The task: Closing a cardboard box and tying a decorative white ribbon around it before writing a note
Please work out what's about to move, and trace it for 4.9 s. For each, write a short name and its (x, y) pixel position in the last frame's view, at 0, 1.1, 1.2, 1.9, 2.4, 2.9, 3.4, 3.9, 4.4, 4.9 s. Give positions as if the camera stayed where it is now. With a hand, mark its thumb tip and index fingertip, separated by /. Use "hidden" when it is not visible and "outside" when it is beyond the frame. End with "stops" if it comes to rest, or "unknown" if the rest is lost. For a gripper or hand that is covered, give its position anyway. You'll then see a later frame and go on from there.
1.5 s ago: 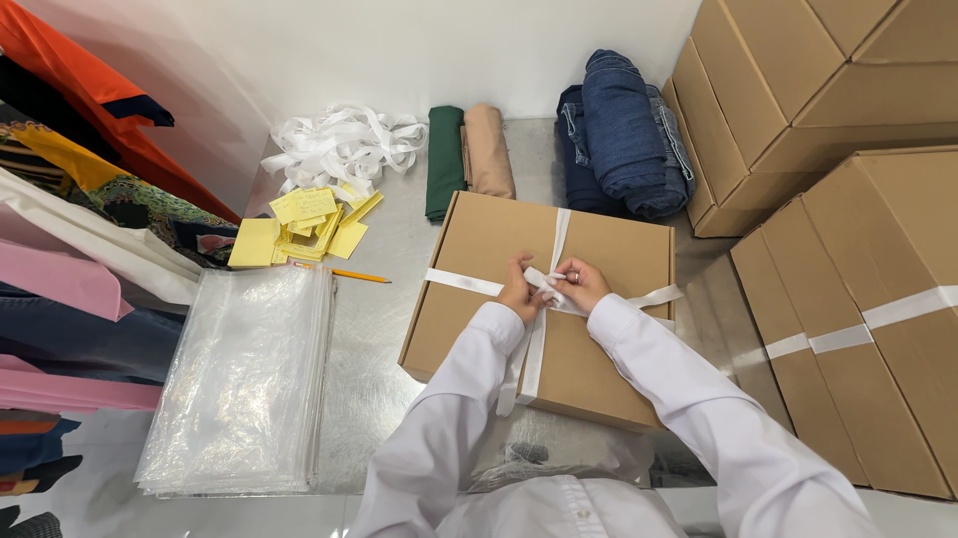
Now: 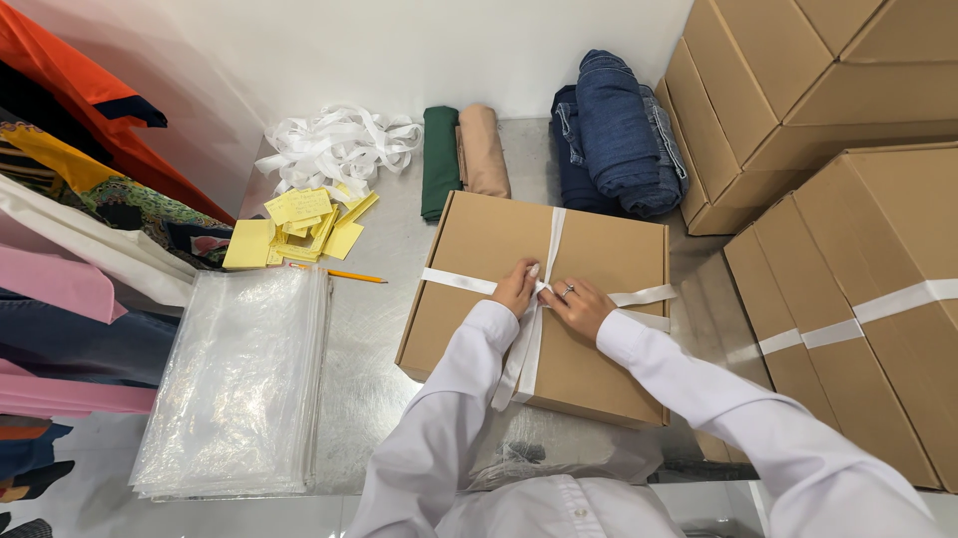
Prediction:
left hand: (536, 268)/(539, 260) (506, 255)/(496, 253) (500, 254)/(493, 252) (512, 260)/(506, 258) (504, 247)/(500, 240) (533, 312)/(520, 302) (515, 304)/(509, 300) (517, 300)/(505, 290) (547, 342)/(545, 330) (502, 315)/(499, 300)
right hand: (547, 296)/(543, 290) (571, 315)/(573, 315) (572, 316)/(575, 316) (571, 315)/(577, 315) (608, 295)/(598, 284) (623, 310)/(621, 301) (595, 380)/(583, 378) (663, 370)/(638, 379) (640, 356)/(627, 346) (601, 338)/(599, 315)

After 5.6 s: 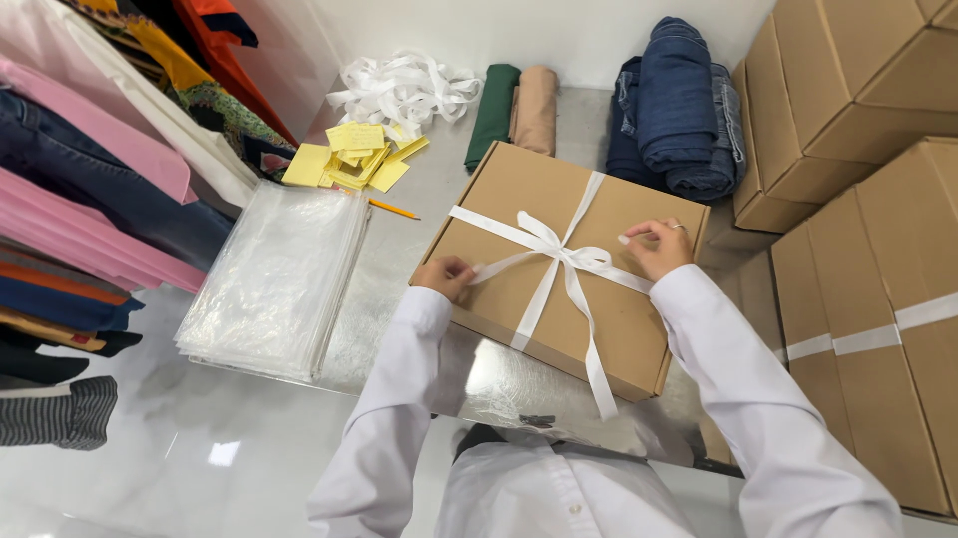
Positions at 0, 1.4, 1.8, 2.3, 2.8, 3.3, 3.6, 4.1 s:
orange pencil: (392, 209) (399, 197) (380, 203) (422, 157) (417, 160) (425, 180) (425, 180) (409, 141)
yellow handwritten sticky note: (340, 138) (340, 138) (340, 138) (340, 138) (340, 138) (366, 130) (359, 103) (352, 111)
left hand: (473, 273)/(468, 271) (311, 210)/(316, 215) (346, 211)/(340, 196) (348, 210)/(345, 197) (356, 163)/(351, 151) (378, 144)/(376, 136) (358, 117)/(362, 119) (356, 130)/(338, 110)
right hand: (626, 243)/(627, 235) (398, 220)/(402, 216) (370, 191)/(376, 185) (409, 153)/(425, 150) (406, 155)/(422, 152) (415, 160)/(427, 163) (415, 159)/(427, 162) (399, 138)/(414, 136)

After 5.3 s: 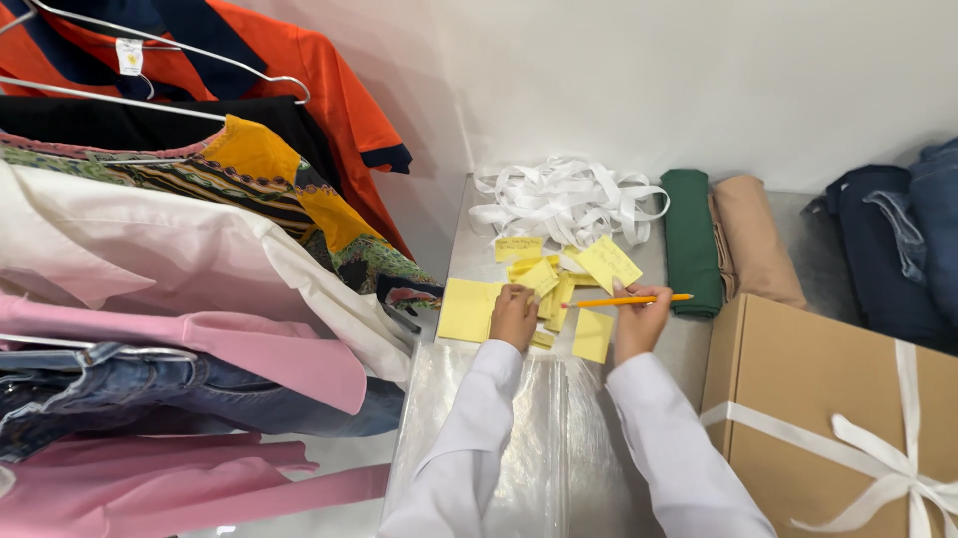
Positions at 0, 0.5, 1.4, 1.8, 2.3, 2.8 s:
orange pencil: (627, 300) (747, 463) outside outside outside outside
yellow note with two handwritten lines: (608, 263) (662, 409) (935, 487) outside outside outside
left hand: (538, 300)/(534, 293) (616, 407)/(614, 363) (877, 467)/(837, 430) outside outside outside
right hand: (620, 281)/(643, 292) (697, 411)/(744, 436) outside outside outside outside

